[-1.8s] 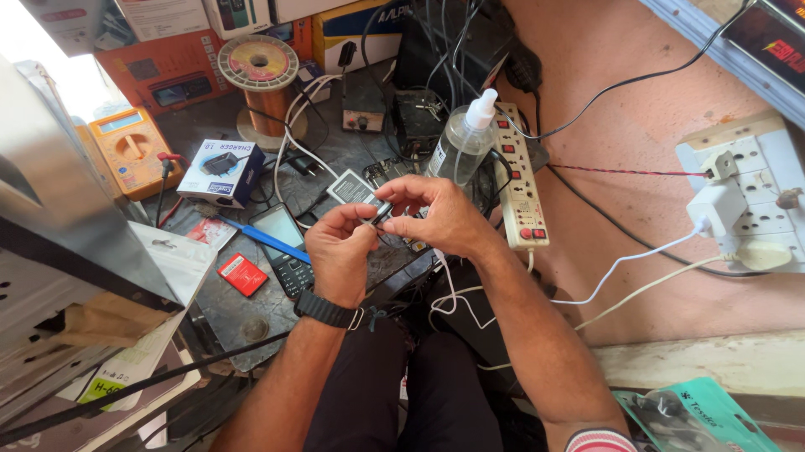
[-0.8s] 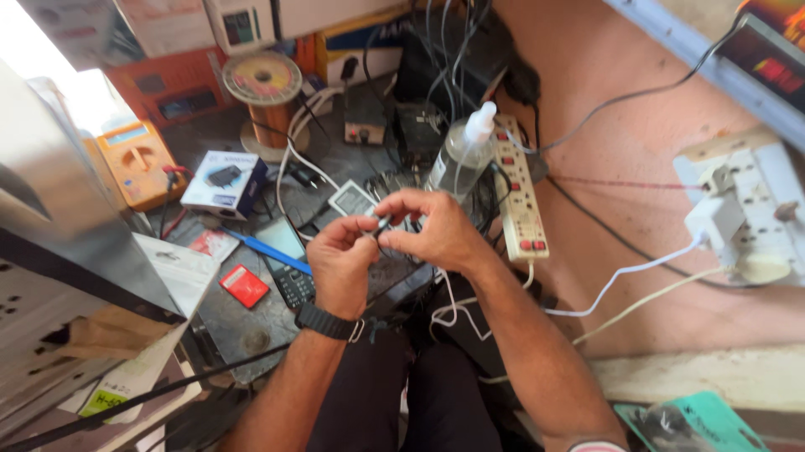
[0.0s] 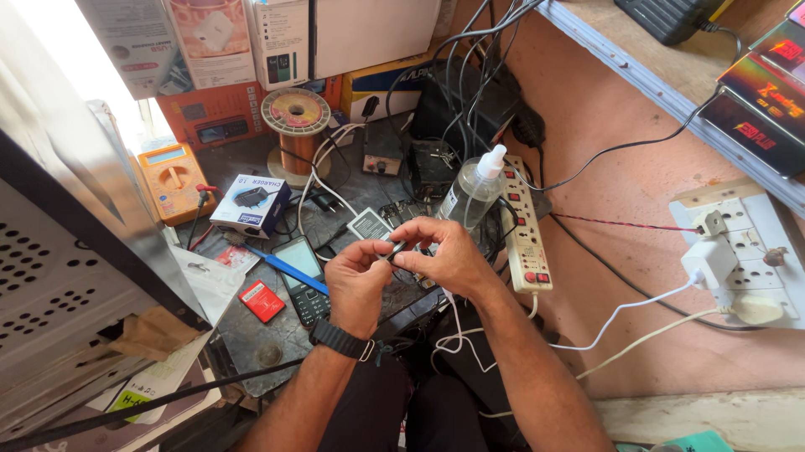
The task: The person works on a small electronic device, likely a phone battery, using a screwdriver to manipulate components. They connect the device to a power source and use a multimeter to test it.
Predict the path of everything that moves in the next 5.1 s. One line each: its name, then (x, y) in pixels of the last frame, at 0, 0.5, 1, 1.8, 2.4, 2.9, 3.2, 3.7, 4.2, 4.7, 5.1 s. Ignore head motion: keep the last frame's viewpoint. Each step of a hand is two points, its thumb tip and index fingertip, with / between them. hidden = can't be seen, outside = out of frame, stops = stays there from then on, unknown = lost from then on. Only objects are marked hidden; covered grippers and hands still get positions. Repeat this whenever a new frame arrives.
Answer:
blue-handled brush: (283, 266) (283, 266) (283, 266) (283, 266) (283, 266) (283, 266) (283, 266) (229, 240) (262, 279) (259, 296) (258, 293)
right hand: (400, 261)/(394, 242) (398, 262)/(392, 242) (398, 260)/(393, 241) (398, 263)/(394, 244) (398, 262)/(394, 242) (395, 260)/(391, 241) (361, 255)/(356, 236) (279, 278)/(279, 273) (266, 281)/(257, 266) (269, 284)/(267, 281) (289, 280)/(287, 277)

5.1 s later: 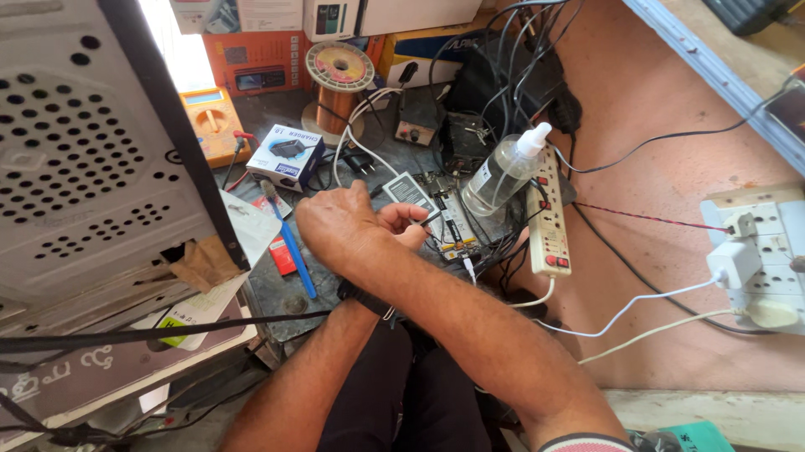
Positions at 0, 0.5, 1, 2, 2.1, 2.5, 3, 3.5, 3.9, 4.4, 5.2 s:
right hand: (323, 231)/(320, 229) (365, 185)/(367, 178) (434, 209)/(428, 203) (433, 215)/(427, 205) (433, 215)/(427, 205) (432, 213)/(428, 203) (434, 175)/(433, 166) (437, 179)/(444, 164) (440, 180)/(449, 181) (445, 178)/(452, 179) (437, 126)/(426, 116)

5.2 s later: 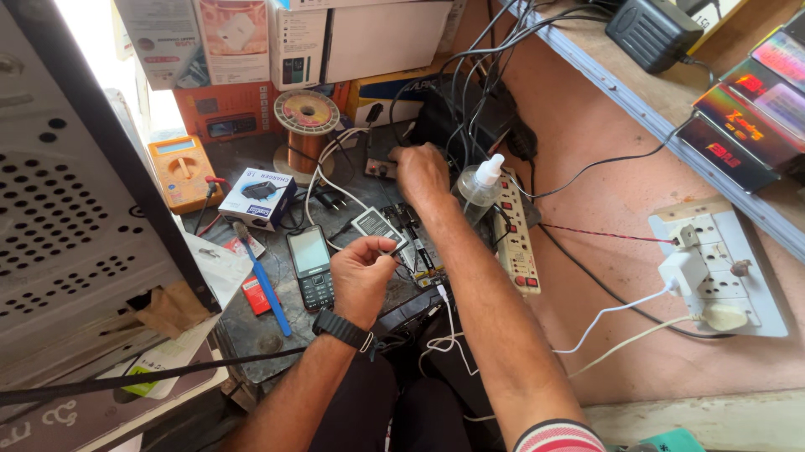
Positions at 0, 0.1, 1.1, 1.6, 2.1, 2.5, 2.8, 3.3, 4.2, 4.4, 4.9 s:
right hand: (403, 162)/(392, 153) (400, 163)/(393, 155) (389, 179)/(394, 169) (380, 173)/(389, 170) (380, 173)/(391, 172) (381, 174)/(389, 174) (382, 174)/(391, 172) (391, 171)/(394, 168) (412, 220)/(407, 211) (410, 218)/(406, 211) (406, 244)/(397, 227)

